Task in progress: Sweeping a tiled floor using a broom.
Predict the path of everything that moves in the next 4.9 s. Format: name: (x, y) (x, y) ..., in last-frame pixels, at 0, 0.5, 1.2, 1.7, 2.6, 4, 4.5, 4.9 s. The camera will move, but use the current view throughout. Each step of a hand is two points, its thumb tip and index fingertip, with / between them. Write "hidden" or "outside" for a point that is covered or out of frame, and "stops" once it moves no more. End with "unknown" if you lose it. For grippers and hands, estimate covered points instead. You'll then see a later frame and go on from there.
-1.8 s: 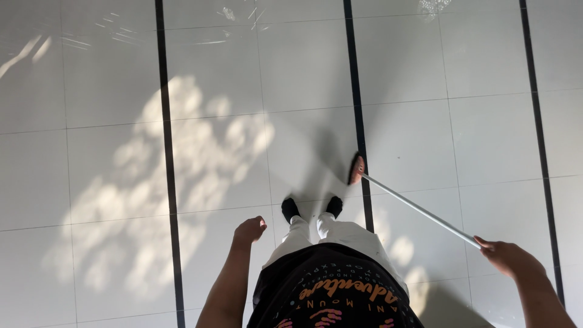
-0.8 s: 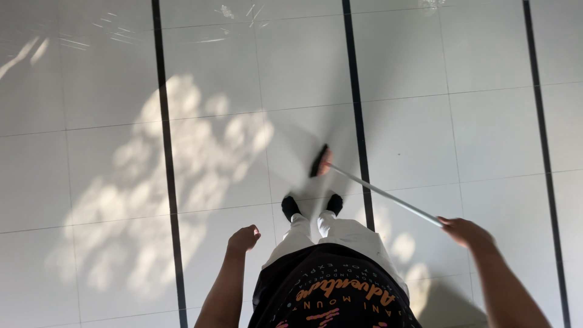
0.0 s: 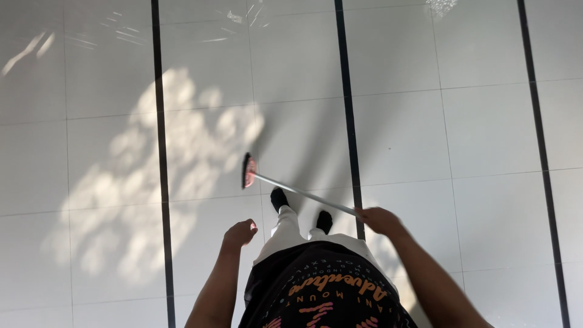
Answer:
pink broom with silver handle: (301, 192) (317, 210) (410, 220) (309, 238) (353, 257) (339, 292) (353, 308) (405, 327)
left hand: (257, 228)/(253, 227) (274, 262)/(273, 264) (283, 254)/(281, 253) (255, 269)/(252, 269) (255, 282)/(253, 280) outside/(289, 327) outside outside
right hand: (359, 217)/(353, 208) (367, 226)/(366, 227) (494, 259)/(485, 252) (363, 260)/(363, 257) (420, 303)/(414, 293) (402, 326)/(394, 314) outside outside

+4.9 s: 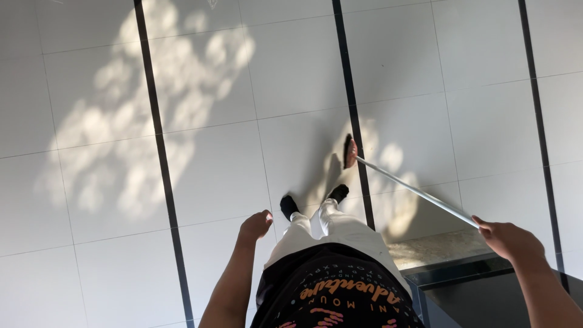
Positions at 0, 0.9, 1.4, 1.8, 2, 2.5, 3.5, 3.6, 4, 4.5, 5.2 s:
pink broom with silver handle: (412, 189) (360, 205) (384, 198) (307, 183) (317, 175) (420, 184) (332, 217) (338, 216) (392, 224) (426, 234) (333, 261)
left hand: (271, 220)/(269, 218) (263, 226)/(261, 222) (268, 227)/(266, 222) (265, 230)/(263, 226) (256, 235)/(254, 231) (278, 237)/(275, 234) (297, 260)/(293, 257) (294, 262)/(290, 259) (277, 277)/(275, 272) (266, 279)/(264, 277) (276, 292)/(273, 287)
right hand: (485, 231)/(478, 221) (422, 237)/(417, 230) (459, 240)/(453, 231) (364, 206)/(359, 198) (371, 196)/(365, 190) (484, 217)/(479, 210) (384, 227)/(378, 223) (393, 230)/(387, 224) (457, 252)/(450, 243) (490, 280)/(482, 264) (384, 280)/(384, 277)

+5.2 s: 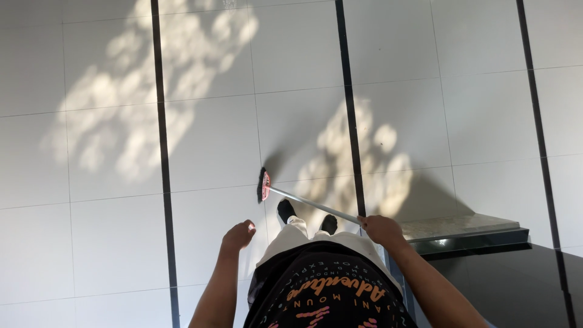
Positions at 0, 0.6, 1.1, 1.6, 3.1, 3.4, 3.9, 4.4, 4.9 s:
pink broom with silver handle: (312, 204) (417, 197) (370, 193) (348, 220) (336, 255) (381, 256) (364, 255) (320, 275) (375, 275)
left hand: (254, 229)/(252, 227) (289, 241)/(285, 239) (287, 260)/(284, 258) (279, 268)/(277, 266) (244, 282)/(243, 279) (247, 285)/(245, 282) (296, 283)/(297, 270) (342, 303)/(344, 277) (395, 320)/(395, 285)
right hand: (361, 222)/(363, 223) (473, 223)/(468, 219) (424, 218)/(425, 218) (397, 239)/(401, 244) (388, 287)/(393, 292) (437, 294)/(435, 285) (415, 299)/(415, 293) (367, 304)/(359, 293) (423, 321)/(413, 303)

